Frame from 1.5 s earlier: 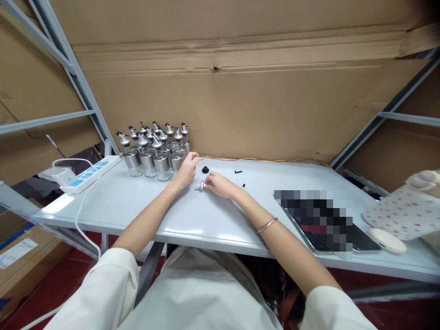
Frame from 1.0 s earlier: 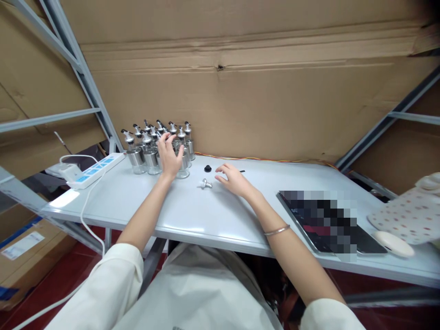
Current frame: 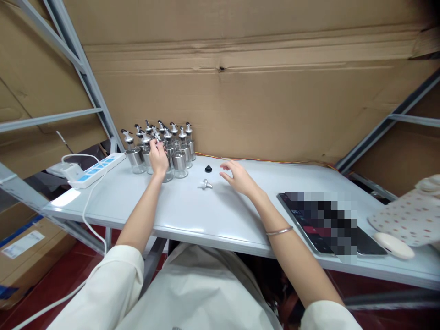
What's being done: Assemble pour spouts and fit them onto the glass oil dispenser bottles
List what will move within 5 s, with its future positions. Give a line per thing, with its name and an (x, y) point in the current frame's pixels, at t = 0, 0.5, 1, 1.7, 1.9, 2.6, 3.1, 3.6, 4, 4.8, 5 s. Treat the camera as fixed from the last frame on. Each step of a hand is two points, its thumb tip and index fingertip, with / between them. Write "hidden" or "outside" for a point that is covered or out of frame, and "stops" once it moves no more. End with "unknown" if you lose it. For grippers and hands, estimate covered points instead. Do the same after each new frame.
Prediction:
glass bottle with steel sleeve: (165, 168) (191, 190) (225, 213) (225, 219) (225, 219) (190, 192) (166, 168) (166, 163) stops
silver metal pour spout: (157, 140) (185, 162) (230, 182) (231, 185) (232, 185) (278, 181) (243, 159) (228, 157) (227, 173) (221, 183) (220, 183)
black rubber stopper: hidden hidden hidden hidden hidden (268, 181) (242, 170) (227, 164) (226, 179) hidden hidden
black spout lever cap: hidden (184, 155) (232, 172) (238, 178) (242, 180) (300, 180) (252, 153) (231, 152) (228, 169) (221, 179) (220, 179)
left hand: (159, 140)/(162, 141) (186, 162)/(189, 160) (230, 187)/(238, 176) (233, 191)/(235, 181) (235, 191)/(235, 180) (195, 171)/(190, 165) (166, 151)/(160, 145) (170, 146)/(165, 136) (225, 178)/(221, 159) (232, 200)/(226, 200) (232, 200)/(228, 200)
right hand: (221, 172)/(219, 169) (228, 159)/(222, 160) (222, 183)/(215, 177) (235, 185)/(224, 184) (237, 186)/(226, 184) (284, 179)/(282, 173) (246, 158)/(239, 154) (230, 156)/(223, 149) (225, 174)/(224, 168) (212, 185)/(217, 181) (212, 184)/(219, 182)

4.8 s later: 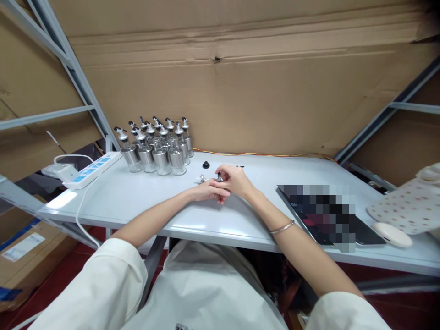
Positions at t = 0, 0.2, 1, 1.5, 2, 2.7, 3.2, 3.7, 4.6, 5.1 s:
silver metal pour spout: (219, 180) (219, 180) (220, 187) (223, 188) (222, 187) (224, 186) (221, 181) (225, 180) stops
black spout lever cap: (219, 175) (219, 175) hidden hidden hidden (244, 171) (244, 170) hidden hidden hidden
left hand: (231, 197)/(225, 196) (231, 196)/(227, 197) (234, 195)/(226, 198) (235, 194)/(227, 200) (234, 193)/(229, 200) (238, 195)/(230, 194) (234, 189)/(225, 183) (228, 184)/(229, 182) (232, 180)/(228, 182) (233, 178)/(230, 182)
right hand: (210, 181)/(215, 177) (210, 181)/(217, 179) (215, 179)/(224, 185) (218, 177)/(225, 189) (217, 173)/(229, 190) (245, 167)/(241, 171) (250, 172)/(242, 166) (238, 167)/(232, 164) (227, 172)/(234, 175) (228, 171)/(232, 166)

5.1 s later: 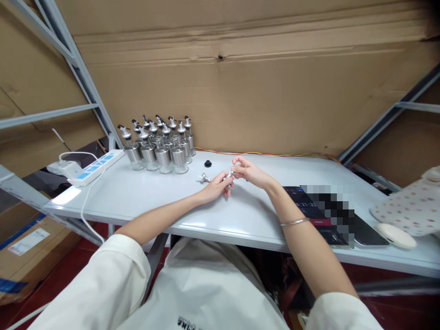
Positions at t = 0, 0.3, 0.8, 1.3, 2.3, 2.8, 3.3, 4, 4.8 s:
silver metal pour spout: (229, 176) (229, 177) (228, 178) (228, 178) (229, 178) (233, 169) (230, 173) (224, 168) (220, 164)
black rubber stopper: hidden hidden hidden hidden hidden (228, 168) (225, 173) (220, 167) (216, 164)
small black spout tip: hidden (242, 162) (247, 171) (251, 178) stops
left hand: (235, 177)/(232, 180) (233, 181)/(231, 183) (232, 181)/(231, 182) (232, 182)/(230, 183) (233, 181)/(230, 183) (227, 173)/(223, 168) (224, 175)/(225, 173) (218, 167)/(217, 173) (214, 157)/(211, 168)
right hand: (230, 169)/(234, 165) (239, 163)/(241, 159) (251, 168)/(245, 168) (255, 179)/(250, 179) (239, 164)/(237, 170) (233, 167)/(236, 171) (228, 174)/(232, 180) (223, 170)/(225, 173) (221, 166)/(220, 167)

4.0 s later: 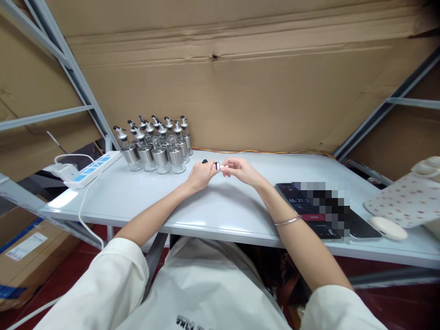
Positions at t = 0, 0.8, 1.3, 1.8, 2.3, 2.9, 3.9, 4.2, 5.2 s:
silver metal pour spout: (220, 167) (215, 163) (218, 165) (227, 160) (210, 184) (206, 181) stops
black rubber stopper: (216, 166) (211, 163) (213, 163) (199, 150) (197, 165) hidden (196, 165) stops
glass bottle with steel sleeve: (146, 158) (146, 158) (146, 158) (146, 158) (146, 158) (146, 158) (147, 161) (159, 169) (229, 212)
silver metal pour spout: (140, 135) (140, 135) (140, 135) (140, 135) (140, 135) (140, 135) (137, 139) (148, 144) (226, 178)
black spout lever cap: hidden hidden hidden hidden hidden hidden (133, 133) (146, 137) (232, 168)
left hand: (215, 166)/(214, 172) (211, 157)/(207, 167) (214, 161)/(210, 165) (198, 153)/(201, 149) (195, 165)/(200, 157) (209, 168)/(205, 170) (144, 145)/(137, 140) unknown
right hand: (219, 169)/(221, 172) (218, 165)/(217, 166) (218, 161)/(219, 169) (225, 155)/(225, 165) (215, 185)/(211, 182) (215, 192)/(208, 187) (220, 171)/(218, 169) (221, 167)/(219, 164) (228, 171)/(215, 177)

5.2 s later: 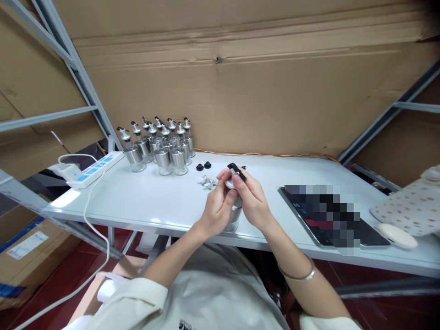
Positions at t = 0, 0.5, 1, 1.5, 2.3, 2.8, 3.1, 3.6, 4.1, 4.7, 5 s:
glass bottle with steel sleeve: (233, 215) (234, 215) (234, 216) (233, 211) (216, 205) (154, 178) (148, 163) stops
silver metal pour spout: (232, 182) (235, 183) (240, 182) (239, 172) (250, 169) (252, 170) (245, 172) (239, 168) (225, 163) (228, 171) (226, 173)
black spout lever cap: (237, 171) (244, 173) (252, 174) (244, 159) (252, 162) (254, 162) (245, 162) (238, 155) (224, 155) (230, 166) (228, 167)
left hand: (232, 189)/(234, 171) (236, 189)/(238, 176) (240, 189)/(241, 176) (237, 183)/(237, 169) (217, 180)/(222, 170) (149, 153)/(149, 158) (144, 140)/(142, 145) (149, 134)/(144, 134) (237, 182)/(231, 165) (235, 185)/(232, 178) (231, 180)/(230, 175)
right hand: (233, 174)/(220, 180) (243, 177)/(228, 183) (250, 179)/(236, 179) (246, 161)/(234, 171) (255, 161)/(249, 169) (256, 162)/(251, 169) (246, 162)/(244, 169) (239, 158)/(229, 166) (220, 158)/(221, 163) (227, 168)/(233, 172) (224, 171)/(229, 169)

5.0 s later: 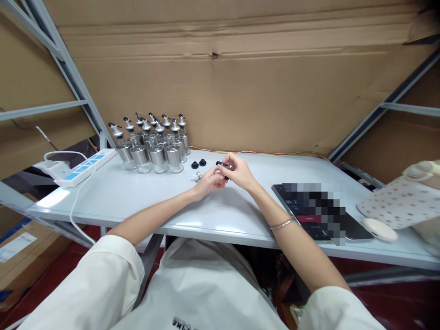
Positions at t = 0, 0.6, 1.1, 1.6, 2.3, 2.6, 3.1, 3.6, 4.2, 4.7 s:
silver metal pour spout: (221, 171) (219, 173) (219, 177) (219, 182) (219, 181) (229, 190) (224, 185) stops
black spout lever cap: (223, 165) (220, 166) hidden hidden hidden hidden hidden (242, 174) (236, 169) (236, 170)
left hand: (226, 178)/(225, 172) (225, 181)/(223, 177) (234, 187)/(223, 188) (231, 188)/(221, 188) (231, 187)/(220, 189) (239, 201)/(232, 199) (238, 192)/(230, 193) stops
right hand: (219, 168)/(224, 167) (217, 169)/(219, 167) (211, 174)/(221, 179) (214, 169)/(223, 181) (214, 165)/(223, 180) (239, 144)/(235, 161) (243, 157)/(239, 166) (242, 160)/(240, 172) (240, 165)/(238, 167) (246, 184)/(239, 182)

